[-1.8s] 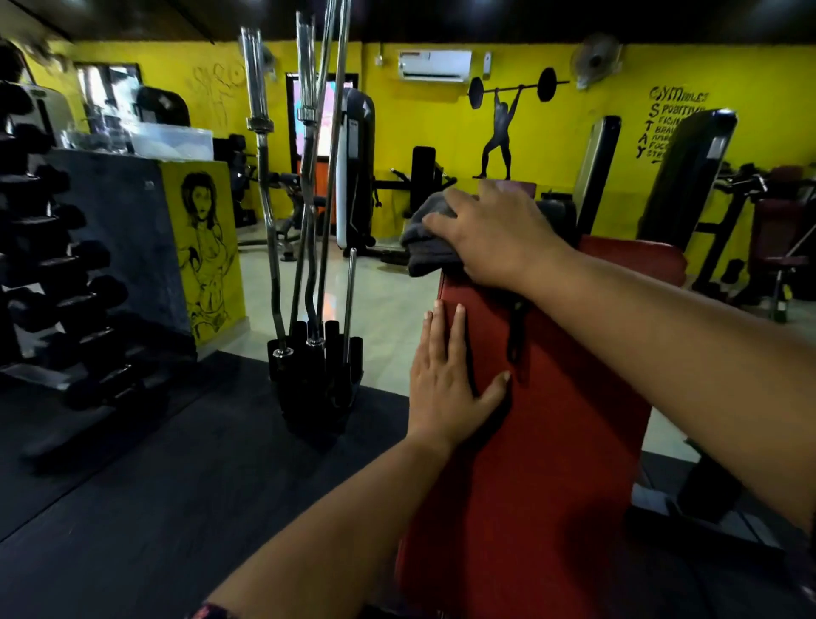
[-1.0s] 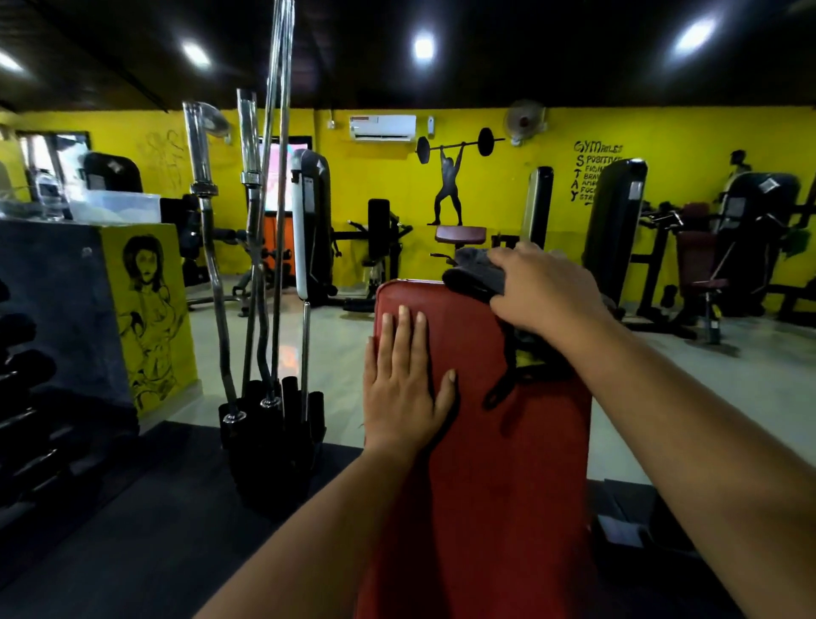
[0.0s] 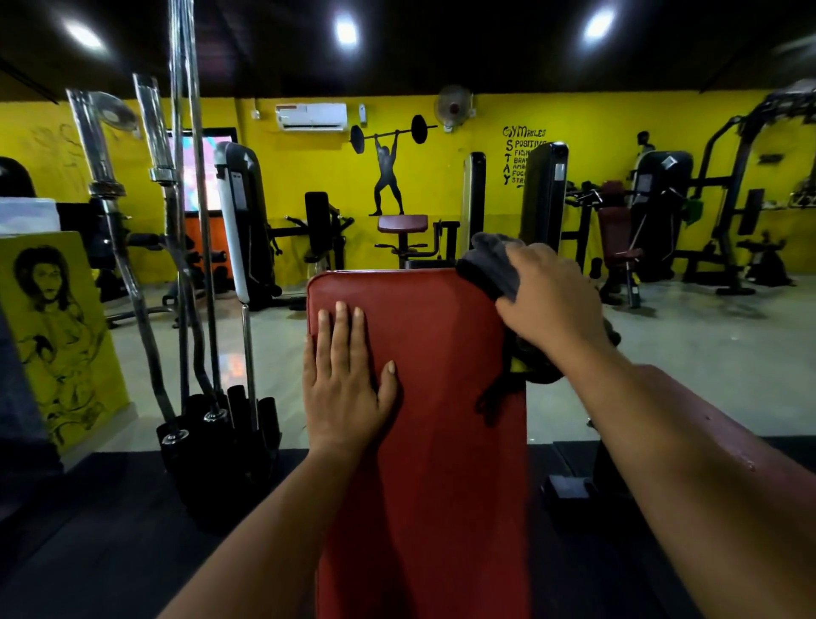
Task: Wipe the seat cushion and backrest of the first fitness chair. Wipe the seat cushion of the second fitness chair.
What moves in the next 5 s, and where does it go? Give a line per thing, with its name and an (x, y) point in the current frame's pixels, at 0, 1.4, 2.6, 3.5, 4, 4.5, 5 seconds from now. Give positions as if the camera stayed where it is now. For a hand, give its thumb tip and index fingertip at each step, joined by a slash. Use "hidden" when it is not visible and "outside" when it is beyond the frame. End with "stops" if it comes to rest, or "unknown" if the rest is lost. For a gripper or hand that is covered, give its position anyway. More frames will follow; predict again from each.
dark gray cleaning cloth: (492, 268) (390, 256) (400, 270) outside hidden hidden hidden
left hand: (385, 358)/(347, 311) (350, 320)/(333, 259) (334, 308)/(360, 271) (110, 449)/(229, 395) unknown
right hand: (502, 293)/(507, 247) (401, 268)/(384, 233) (396, 306)/(413, 267) unknown

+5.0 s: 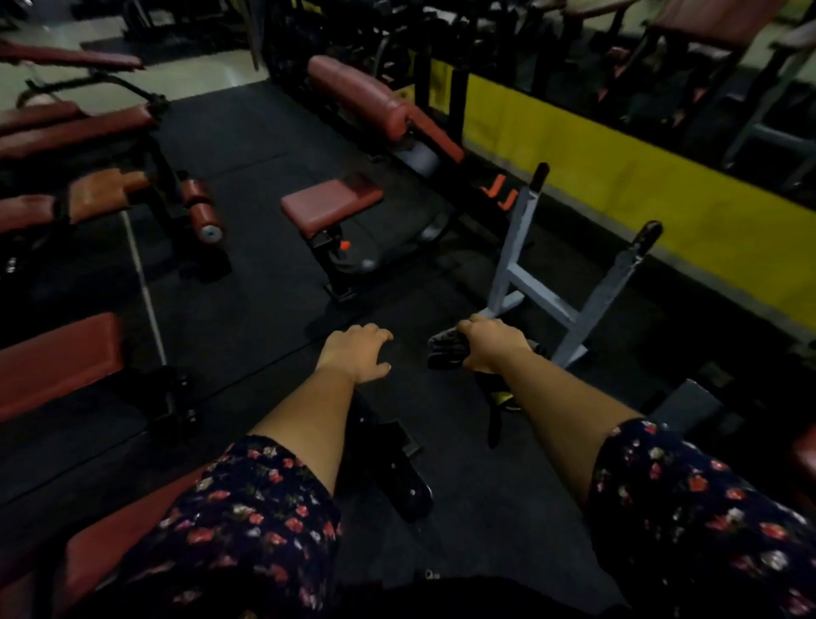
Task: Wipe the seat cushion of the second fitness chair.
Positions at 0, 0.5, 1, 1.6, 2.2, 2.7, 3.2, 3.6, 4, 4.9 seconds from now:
dark gray cleaning cloth: (449, 347) (571, 351) (565, 252) (456, 191) (370, 158) (300, 179) (196, 204) (118, 218) (71, 228) outside
left hand: (389, 364)/(390, 331) (532, 341)/(532, 313) (519, 254)/(516, 234) (427, 204)/(419, 188) (349, 177)/(333, 166) (285, 206)/(264, 201) (188, 228)/(161, 229) (117, 248)/(85, 255) (87, 256)/(52, 269) outside
right hand: (468, 359)/(461, 329) (591, 365)/(594, 342) (575, 261)/(576, 246) (464, 197)/(465, 189) (383, 158)/(374, 150) (309, 177)/(297, 175) (210, 199)/(191, 199) (133, 213)/(109, 213) (81, 220)/(58, 223) outside

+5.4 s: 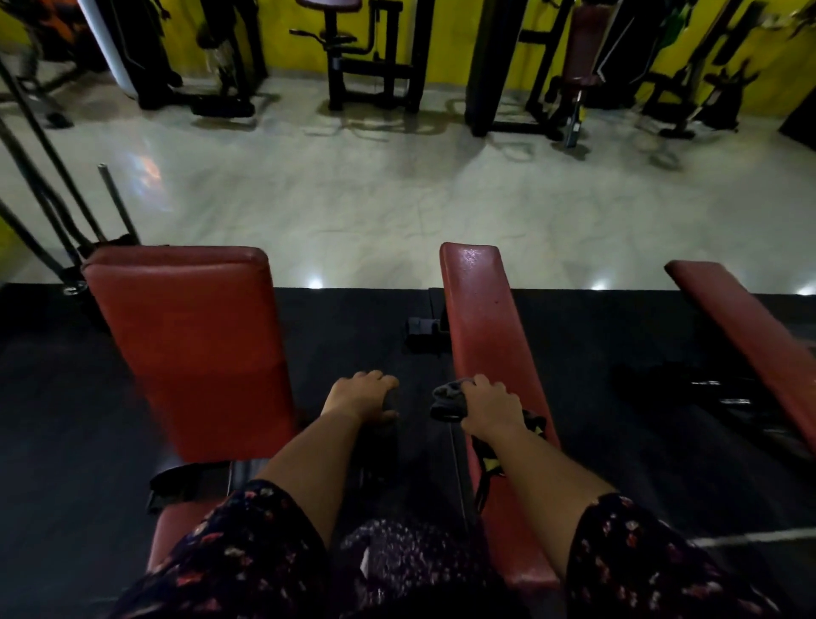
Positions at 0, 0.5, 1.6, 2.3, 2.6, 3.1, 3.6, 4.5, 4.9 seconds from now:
dark gray cleaning cloth: (449, 401) (473, 343) (551, 285) (516, 275) (494, 258) (458, 236) (449, 241) (475, 248) (454, 254)
left hand: (396, 410)/(396, 376) (432, 338)/(435, 314) (500, 274)/(501, 256) (474, 267)/(470, 255) (464, 266)/(456, 251) (465, 286)/(460, 263) (465, 292)/(461, 266) (463, 301)/(476, 282) (464, 302)/(477, 284)
right hand: (467, 416)/(466, 388) (487, 350)/(491, 331) (553, 298)/(564, 280) (515, 284)/(533, 260) (496, 269)/(505, 245) (465, 247)/(453, 231) (458, 248)/(441, 240) (468, 257)/(468, 243) (464, 256)/(447, 253)

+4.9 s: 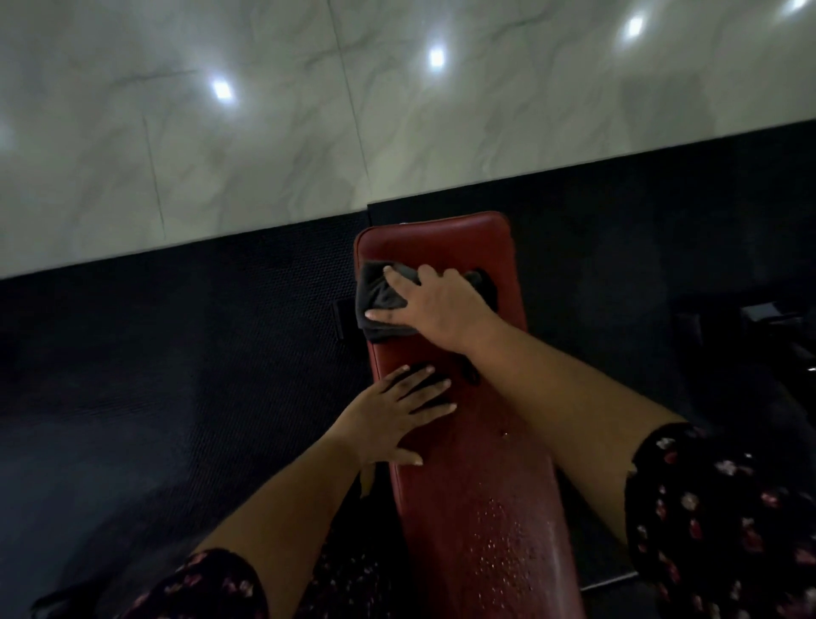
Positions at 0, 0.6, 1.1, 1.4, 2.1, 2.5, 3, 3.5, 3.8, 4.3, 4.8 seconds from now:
dark gray cleaning cloth: (390, 300) (511, 311) (383, 335) (451, 344) (421, 361) (411, 394) (560, 394) (408, 407) (400, 420) (516, 399) (518, 432)
left hand: (426, 455)/(455, 395) (422, 437)/(438, 388) (401, 269)/(415, 248) (445, 283)/(460, 267) (450, 279)/(472, 258) (455, 291)/(473, 260) stops
right hand: (419, 304)/(370, 301) (500, 350)/(502, 293) (397, 359)/(360, 332) (479, 368)/(437, 337) (388, 396)/(405, 336) (419, 446)/(402, 394) (530, 417)/(563, 372) (384, 462)/(390, 401) (395, 475)/(381, 423) (507, 432)/(511, 384) (466, 440)/(522, 409)

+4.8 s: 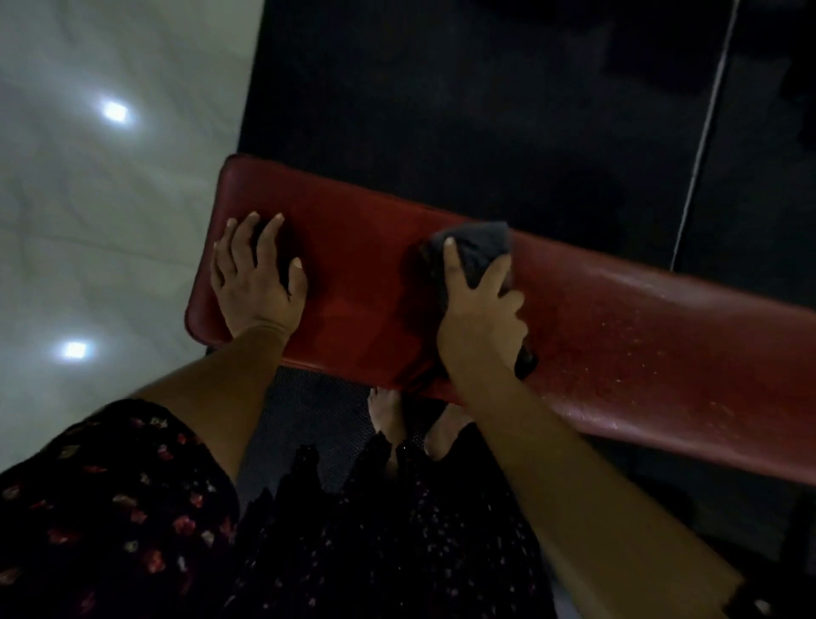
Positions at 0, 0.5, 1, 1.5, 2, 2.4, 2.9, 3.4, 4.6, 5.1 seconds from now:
dark gray cleaning cloth: (471, 259) (503, 367) (545, 234) (526, 421) (582, 278) (613, 283) (591, 420) (649, 280) (711, 297) (715, 400)
left hand: (293, 258)/(268, 220) (342, 264)/(352, 226) (458, 274)/(464, 235) (459, 277)/(462, 238) (460, 279)/(468, 239) (461, 279)/(467, 240) (548, 310)/(557, 275) (542, 310)/(557, 275) (549, 314)/(555, 271) (578, 333)/(597, 295)
right hand: (455, 317)/(448, 245) (496, 417)/(492, 354) (536, 278)/(542, 220) (495, 492)/(522, 415) (576, 317)/(582, 259) (588, 335)/(609, 271) (572, 486)/(591, 414) (646, 315)/(653, 260) (703, 334)/(718, 277) (678, 447)/(719, 388)

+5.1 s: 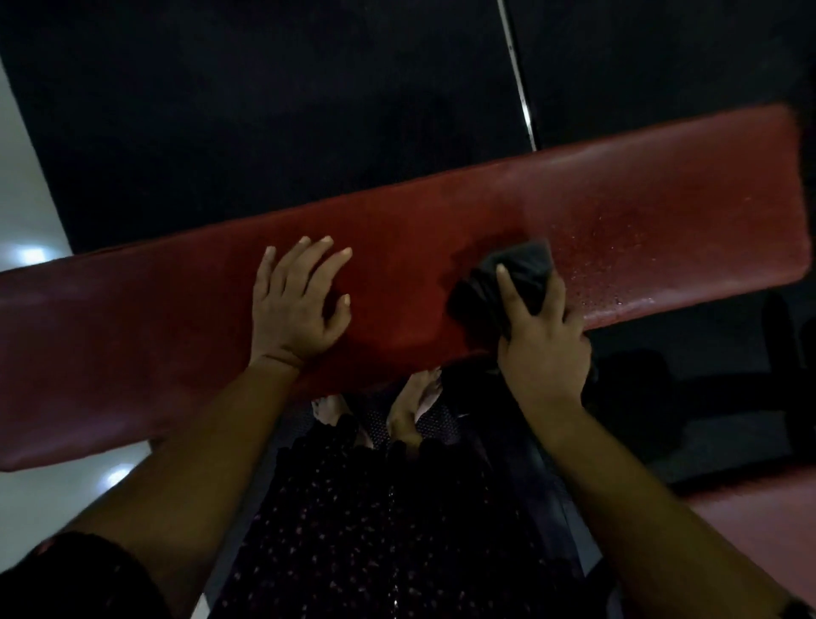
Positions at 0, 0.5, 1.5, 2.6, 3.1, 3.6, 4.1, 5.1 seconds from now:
dark gray cleaning cloth: (513, 282) (547, 298) (580, 325) (638, 255) (684, 286) (661, 114) (703, 267) (750, 113)
left hand: (342, 288)/(337, 244) (449, 257)/(448, 206) (455, 267)/(450, 212) (581, 216)/(603, 167) (574, 225)/(597, 186) (572, 225)/(600, 187) (572, 225)/(600, 188) (628, 212)/(651, 180)
right hand: (507, 342)/(505, 270) (550, 349)/(542, 278) (567, 388)/(584, 311) (624, 315)/(643, 239) (652, 329)/(689, 257) (662, 144)/(656, 92) (679, 328)/(716, 257) (744, 150)/(754, 92)

